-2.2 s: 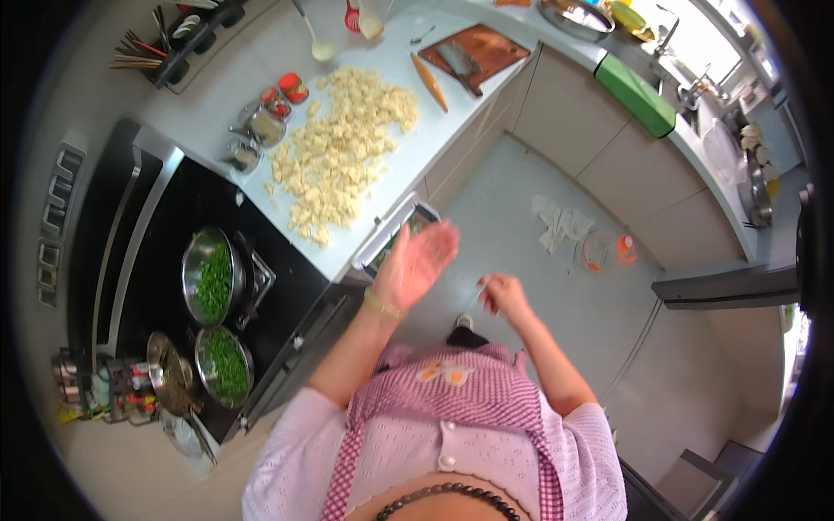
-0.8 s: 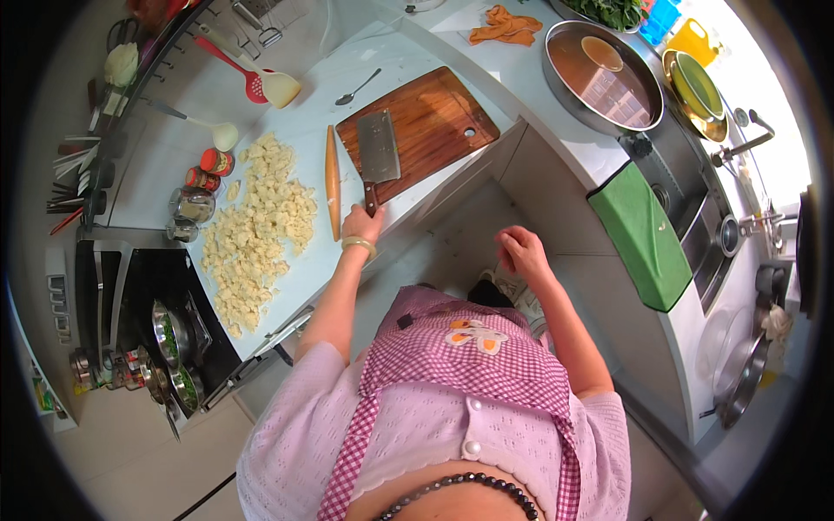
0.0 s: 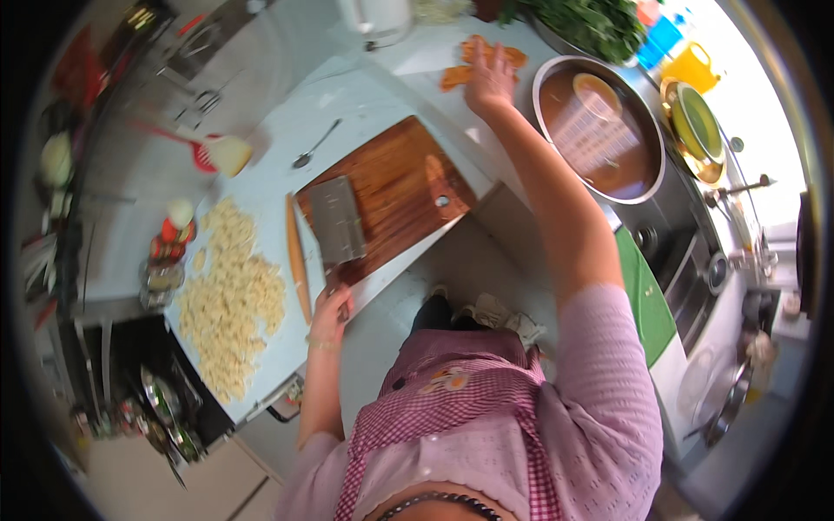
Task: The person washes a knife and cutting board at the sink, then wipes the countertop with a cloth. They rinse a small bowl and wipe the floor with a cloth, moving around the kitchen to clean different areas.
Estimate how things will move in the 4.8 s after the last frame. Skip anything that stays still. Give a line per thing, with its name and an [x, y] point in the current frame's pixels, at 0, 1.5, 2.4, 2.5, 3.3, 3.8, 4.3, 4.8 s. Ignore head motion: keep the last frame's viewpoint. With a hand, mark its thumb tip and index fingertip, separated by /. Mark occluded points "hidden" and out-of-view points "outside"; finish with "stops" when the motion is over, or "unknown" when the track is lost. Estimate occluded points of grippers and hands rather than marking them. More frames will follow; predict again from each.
cleaver with wooden handle: [338, 228] [716, 230] [679, 219] [680, 218] [683, 217] [664, 219] [668, 218] [674, 222]
orange cloth: [480, 61] [691, 229] [633, 223] [631, 223] [640, 236] [624, 207] [654, 277] [665, 368]
left hand: [345, 290]/[344, 291] [669, 259]/[664, 265] [649, 242]/[645, 243] [648, 242]/[643, 243] [634, 245]/[628, 240] [619, 233]/[625, 225] [621, 232]/[623, 222] [627, 232]/[629, 220]
right hand: [479, 76]/[479, 47] [711, 208]/[711, 205] [652, 215]/[652, 202] [651, 214]/[650, 202] [664, 219]/[662, 215] [639, 216]/[638, 213] [691, 273]/[677, 272] [687, 385]/[681, 368]

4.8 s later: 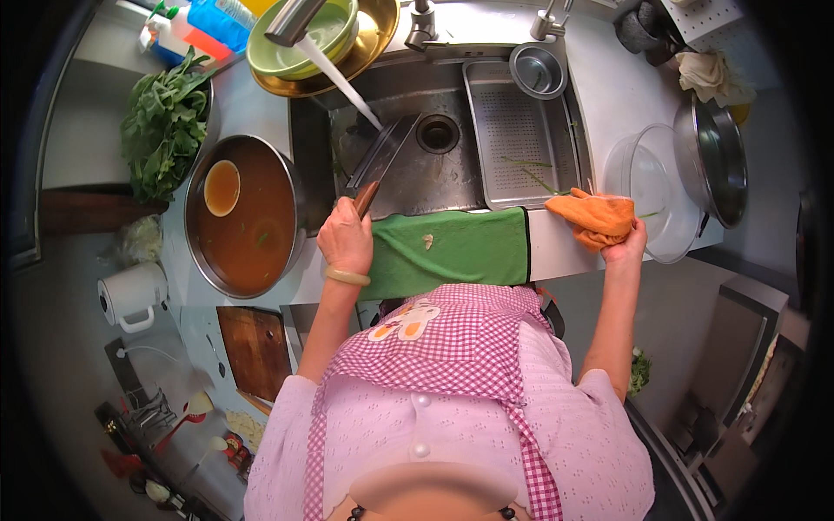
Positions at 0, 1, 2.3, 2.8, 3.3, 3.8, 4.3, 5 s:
cleaver with wooden handle: [382, 156] [353, 175] [370, 156] [387, 149] [380, 150] [381, 179] [379, 242] [195, 326]
orange cloth: [593, 216] [554, 250] [422, 145] [451, 130] [431, 127] [438, 162] [412, 148] [426, 149]
clear plastic basin: [652, 193] [497, 145] [391, 161] stops
left hand: [366, 215]/[352, 210] [352, 239]/[338, 237] [377, 186]/[376, 187] [370, 203]/[360, 206] [374, 194]/[390, 204] [397, 224]/[384, 225] [376, 304]/[366, 292] [238, 337]/[229, 342]
right hand: [634, 216]/[612, 201] [558, 197]/[552, 213] [403, 131]/[398, 118] [442, 96]/[441, 94] [425, 114]/[426, 106] [440, 143]/[434, 131] [445, 182]/[441, 181] [420, 195]/[411, 188]

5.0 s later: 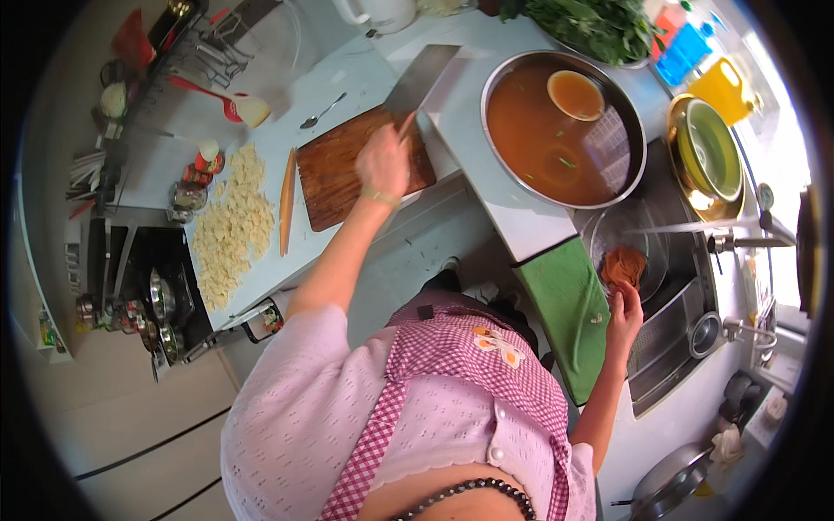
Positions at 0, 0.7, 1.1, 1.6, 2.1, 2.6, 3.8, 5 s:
cleaver with wooden handle: [418, 85] [503, 131] stops
wooden cutting board with hole: [354, 169] [354, 169] [370, 167] [363, 188] [357, 169] [610, 348] [635, 275] [630, 253]
orange cloth: [622, 267] [622, 267] [622, 267] [622, 267] [622, 267] [622, 267] [622, 267] [651, 216]
left hand: [405, 140]/[392, 129] [366, 167]/[352, 157] [327, 217]/[320, 222] [302, 225]/[303, 231] [243, 196]/[250, 187] [606, 201]/[606, 195] [638, 249]/[630, 249] [642, 220]/[635, 209]
right hand: [619, 292]/[619, 281] [433, 186]/[434, 168] [428, 162]/[447, 149] [418, 169]/[423, 174] [419, 198]/[428, 180] [611, 446]/[615, 413] [647, 359]/[636, 349] [645, 224]/[654, 204]

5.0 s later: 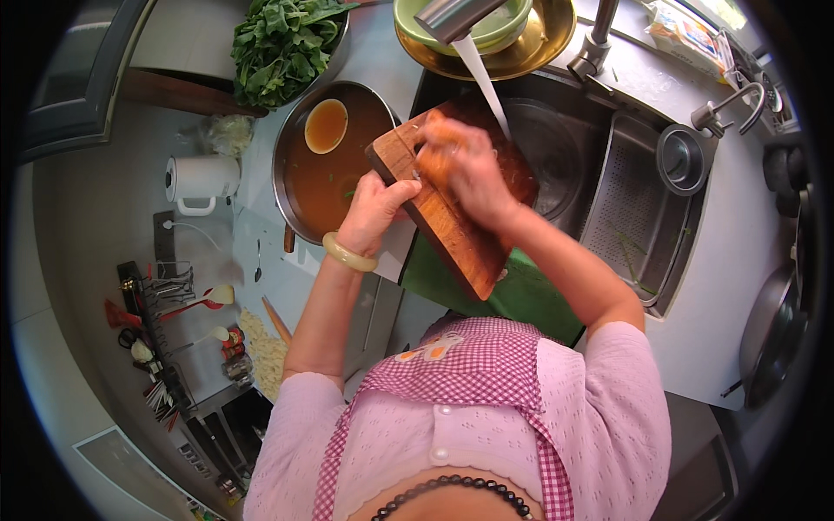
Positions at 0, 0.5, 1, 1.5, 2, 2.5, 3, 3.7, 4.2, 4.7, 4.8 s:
wooden cutting board with hole: [459, 202] [452, 192] [461, 175] [457, 185] [455, 192] [474, 187] [486, 199] [562, 143] [627, 130] [261, 6] [244, 41]
orange cloth: [439, 154] [498, 174] [528, 152] [497, 119] [493, 167] [532, 168] [525, 183] [512, 207] stops
left hand: [416, 180]/[421, 166] [399, 164]/[417, 154] [391, 151]/[415, 142] [399, 168]/[407, 153] [414, 180]/[419, 166] [417, 205]/[418, 177] [412, 208]/[416, 177] [258, 240]/[280, 226] [247, 235]/[257, 230] [246, 153]/[228, 148] [246, 146]/[227, 139]
right hand: [454, 158]/[436, 137] [507, 188]/[492, 158] [522, 165]/[514, 145] [497, 124]/[493, 113] [508, 180]/[489, 155] [533, 150]/[523, 140] [507, 256]/[508, 194] [584, 202]/[589, 169] [686, 209]/[698, 132] [88, 160]/[99, 102] [110, 152]/[118, 108]

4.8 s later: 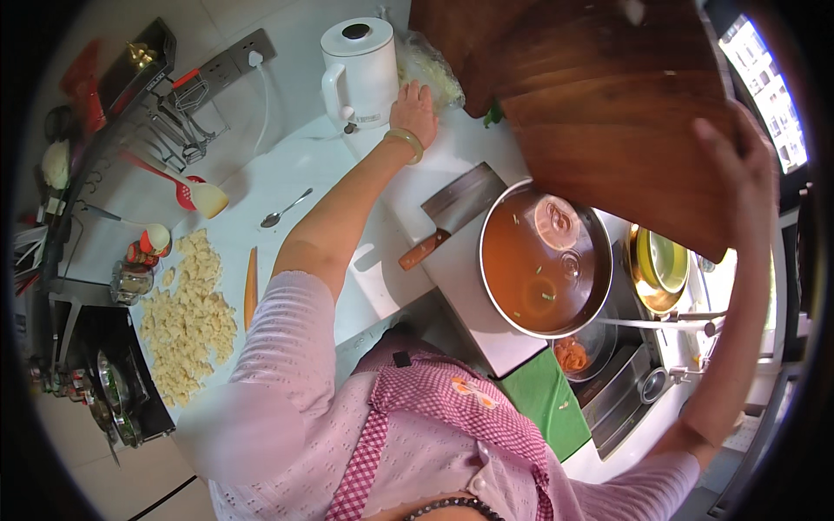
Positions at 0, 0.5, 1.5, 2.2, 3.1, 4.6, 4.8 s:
wooden cutting board with hole: [612, 117] [501, 46] [446, 23] [477, 78] stops
wooden rolling pin: [250, 288] [250, 288] [250, 288] [256, 292] [280, 249] [431, 205] [455, 183]
metal spoon: [285, 208] [285, 208] [285, 208] [293, 210] [319, 187] stops
plastic bag of food: [430, 72] [427, 67] [424, 97] stops
left hand: [430, 115]/[424, 87] [434, 102]/[436, 93] [357, 216]/[352, 205] [263, 309]/[254, 310] [260, 238]/[290, 235] [349, 199]/[356, 228] [342, 220]/[344, 247]
right hand: [697, 126]/[698, 108] [523, 17]/[544, 6] [468, 0]/outside [325, 198]/[320, 195] [313, 279]/[324, 280] [422, 238]/[423, 239] [434, 193]/[446, 197]

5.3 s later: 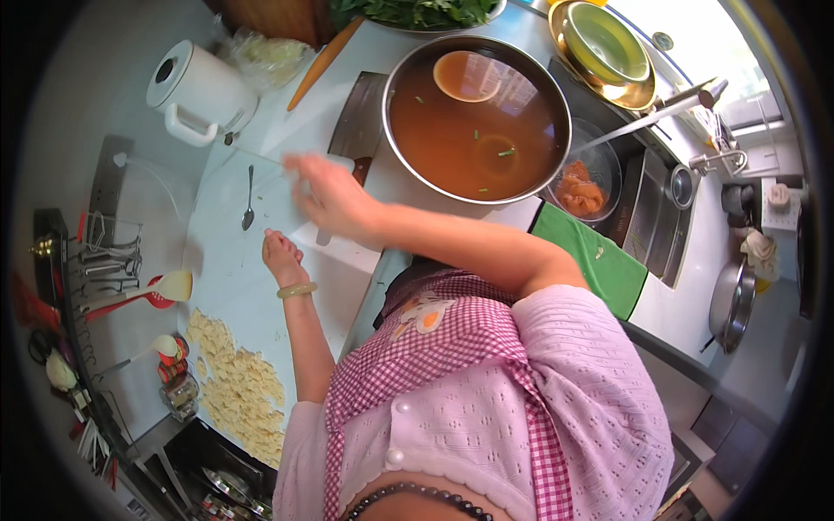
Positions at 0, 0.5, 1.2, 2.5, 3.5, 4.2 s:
orange cloth: [580, 190] [574, 190] [592, 190] [613, 197] [606, 191] [620, 184]
left hand: [264, 227]/[279, 242] [524, 197]/[522, 221] [581, 157]/[594, 178] [620, 179]/[614, 183] [621, 176]/[614, 177] [637, 177]/[631, 176]
right hand: [308, 195]/[295, 165] [589, 188]/[588, 177] [592, 184]/[585, 176] [607, 164]/[589, 172] [661, 118]/[659, 115] [617, 146]/[605, 138]

